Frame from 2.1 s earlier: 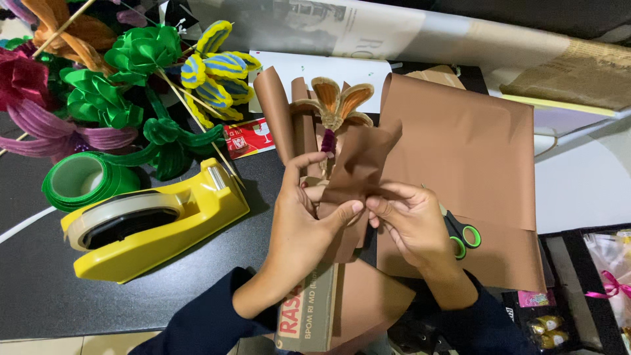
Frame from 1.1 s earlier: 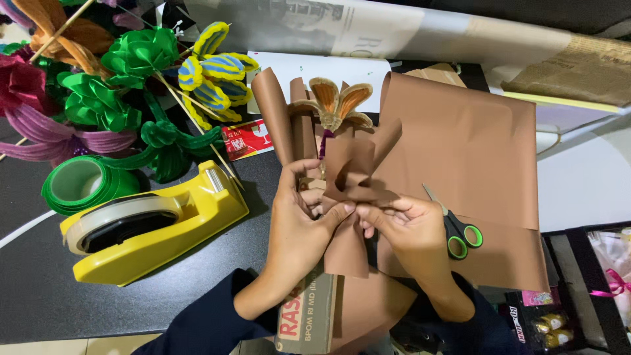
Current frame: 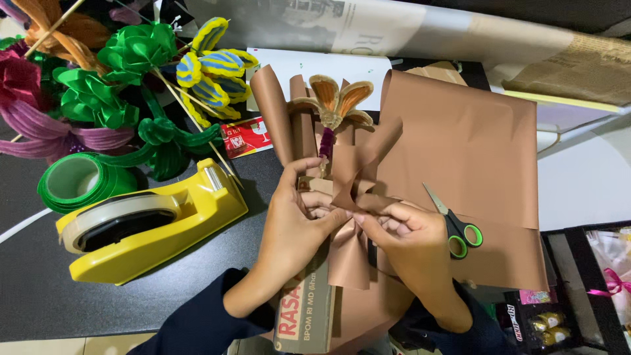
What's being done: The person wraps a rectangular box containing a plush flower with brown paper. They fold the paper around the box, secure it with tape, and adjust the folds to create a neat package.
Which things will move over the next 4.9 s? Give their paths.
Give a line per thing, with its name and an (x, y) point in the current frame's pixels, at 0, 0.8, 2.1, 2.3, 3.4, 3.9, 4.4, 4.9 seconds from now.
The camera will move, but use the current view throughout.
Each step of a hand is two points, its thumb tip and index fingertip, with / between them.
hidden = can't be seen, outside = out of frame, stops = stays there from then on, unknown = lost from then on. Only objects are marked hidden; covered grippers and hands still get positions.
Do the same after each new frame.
plush flower bouquet with cardboard base and brown wrapping: (320, 183) (320, 183) (320, 183) (320, 183) (320, 183) (320, 190) (339, 174) (348, 159)
small folded piece of brown paper: (353, 205) (358, 205) (369, 210) (368, 211) (386, 202) (373, 199) (390, 184) (407, 178)
left hand: (350, 213)/(324, 166) (355, 210)/(330, 170) (348, 191)/(316, 143) (345, 173)/(333, 130) (361, 245)/(355, 247) (342, 212)/(288, 171) (347, 203)/(275, 152) (351, 196)/(330, 154)
right hand: (358, 217)/(358, 208) (368, 214)/(369, 214) (388, 225)/(386, 229) (386, 232)/(387, 231) (382, 200)/(384, 204) (369, 197)/(368, 190) (385, 181)/(386, 173) (401, 174)/(398, 171)

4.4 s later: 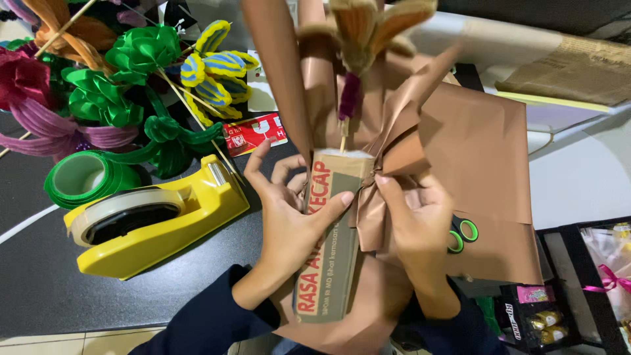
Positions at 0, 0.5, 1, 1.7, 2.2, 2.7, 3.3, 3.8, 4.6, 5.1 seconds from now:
plush flower bouquet with cardboard base and brown wrapping: (338, 166) (346, 150) (339, 146) (319, 148) (320, 146) (315, 145) (313, 144) (324, 142) (315, 142) (301, 135)
small folded piece of brown paper: (386, 177) (402, 170) (402, 167) (377, 178) (385, 172) (374, 174) (370, 168) (380, 169) (365, 163) (351, 152)
left hand: (346, 195)/(276, 147) (349, 187)/(330, 148) (353, 186)/(361, 162) (358, 183)/(345, 144) (361, 174)/(343, 140) (367, 173)/(347, 136) (367, 173)/(348, 141) (373, 180)/(354, 133) (365, 173)/(353, 130) (360, 162)/(349, 123)
right hand: (382, 174)/(383, 167) (397, 166)/(395, 164) (399, 167)/(427, 212) (398, 187)/(377, 192) (385, 167)/(423, 203) (389, 162)/(390, 185) (392, 161)/(381, 165) (381, 158)/(389, 145) (379, 144)/(398, 151) (375, 163)/(355, 161)

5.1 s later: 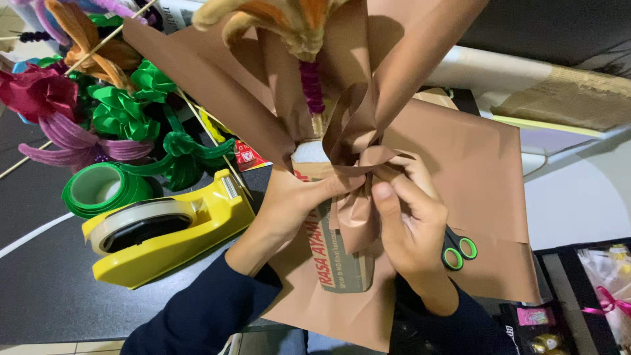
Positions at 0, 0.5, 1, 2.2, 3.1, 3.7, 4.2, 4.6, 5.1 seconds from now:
plush flower bouquet with cardboard base and brown wrapping: (314, 153) (316, 156) (317, 155) (313, 166) stops
small folded piece of brown paper: (359, 170) (364, 175) (367, 174) (375, 173) (368, 163) (354, 157) (356, 158) (364, 156) (361, 156)
left hand: (368, 179)/(357, 143) (359, 182)/(350, 143) (346, 192)/(350, 158) (348, 188)/(348, 170) (349, 181)/(341, 146) (362, 177)/(350, 151) (364, 186)/(354, 156) (357, 187)/(348, 162) (361, 186)/(351, 157)
right hand: (382, 180)/(363, 178) (359, 193)/(371, 174) (371, 199)/(375, 194) (412, 140)/(432, 109) (391, 162)/(398, 171) (374, 158)/(380, 152) (372, 169)/(375, 167) (377, 167)/(378, 169) (369, 177)/(370, 179)

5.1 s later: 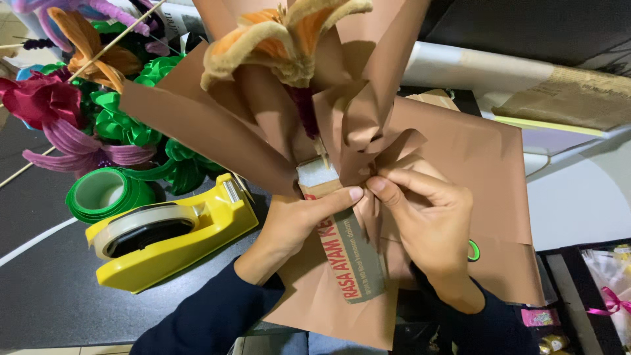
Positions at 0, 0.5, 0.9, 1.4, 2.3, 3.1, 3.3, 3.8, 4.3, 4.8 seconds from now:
plush flower bouquet with cardboard base and brown wrapping: (315, 172) (314, 174) (314, 175) (305, 179) (305, 182) (306, 181) (307, 181) (308, 184) (308, 181) (305, 187)
small folded piece of brown paper: (363, 160) (359, 158) (357, 160) (347, 162) (345, 169) (354, 167) (354, 167) (359, 168) (354, 167) (351, 174)
left hand: (363, 190)/(352, 161) (364, 190)/(350, 163) (360, 182)/(357, 161) (346, 203)/(365, 182) (353, 201)/(332, 219) (356, 198)/(368, 180) (355, 198)/(360, 174) (338, 214)/(348, 164) (324, 224)/(346, 192) (330, 227)/(351, 205)
right hand: (371, 181)/(372, 183) (366, 188)/(370, 183) (369, 175)/(369, 178) (373, 192)/(372, 179) (374, 191)/(369, 194) (372, 195)/(367, 201) (371, 192)/(363, 189) (377, 196)/(368, 199) (373, 193)/(374, 211) (369, 197)/(380, 195)

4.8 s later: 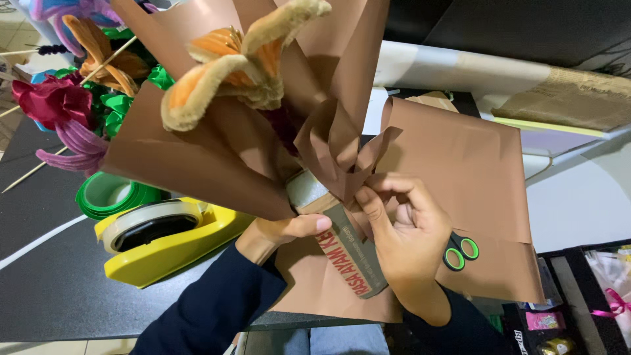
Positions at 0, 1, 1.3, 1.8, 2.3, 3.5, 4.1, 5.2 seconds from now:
plush flower bouquet with cardboard base and brown wrapping: (304, 183) (309, 187) (303, 209) (312, 234) (324, 240) (311, 249) stops
small folded piece of brown paper: (347, 170) (347, 164) (350, 185) (346, 203) (345, 207) (354, 248) stops
left hand: (328, 222)/(348, 201) (342, 216)/(366, 185) (378, 259)/(390, 198) (357, 266)/(354, 221) outside/(321, 343) (341, 273)/(325, 246) (345, 274)/(331, 249) (350, 268)/(347, 241)
right hand: (364, 191)/(375, 190) (362, 190)/(370, 180) (374, 211)/(371, 203) (373, 224)/(376, 212) (378, 223)/(381, 215) (359, 272)/(368, 280) (362, 273)/(376, 271) (360, 267)/(378, 252)

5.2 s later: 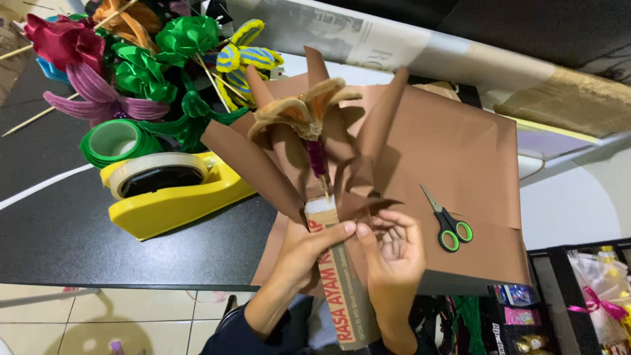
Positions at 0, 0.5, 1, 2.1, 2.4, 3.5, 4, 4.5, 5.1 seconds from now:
plush flower bouquet with cardboard base and brown wrapping: (319, 202) (321, 195) (314, 199) (314, 185) (312, 191) (303, 192) (309, 196) (309, 195) (302, 196)
small folded piece of brown paper: (359, 205) (364, 202) (359, 197) (364, 203) (361, 205) (346, 209) (350, 214) (351, 203) (341, 206)
left hand: (355, 226)/(352, 202) (367, 218)/(344, 190) (358, 216)/(338, 186) (358, 216)/(327, 178) (355, 222)/(337, 192) (339, 213)/(316, 181) (346, 208)/(334, 185) (351, 203)/(329, 181) (343, 205)/(316, 183)
right hand: (363, 228)/(381, 216) (361, 218)/(389, 208) (348, 211)/(372, 189) (359, 201)/(369, 185) (360, 200)/(367, 184) (361, 194)/(360, 191) (361, 201)/(364, 207) (370, 192)/(361, 195) (353, 196)/(360, 199)

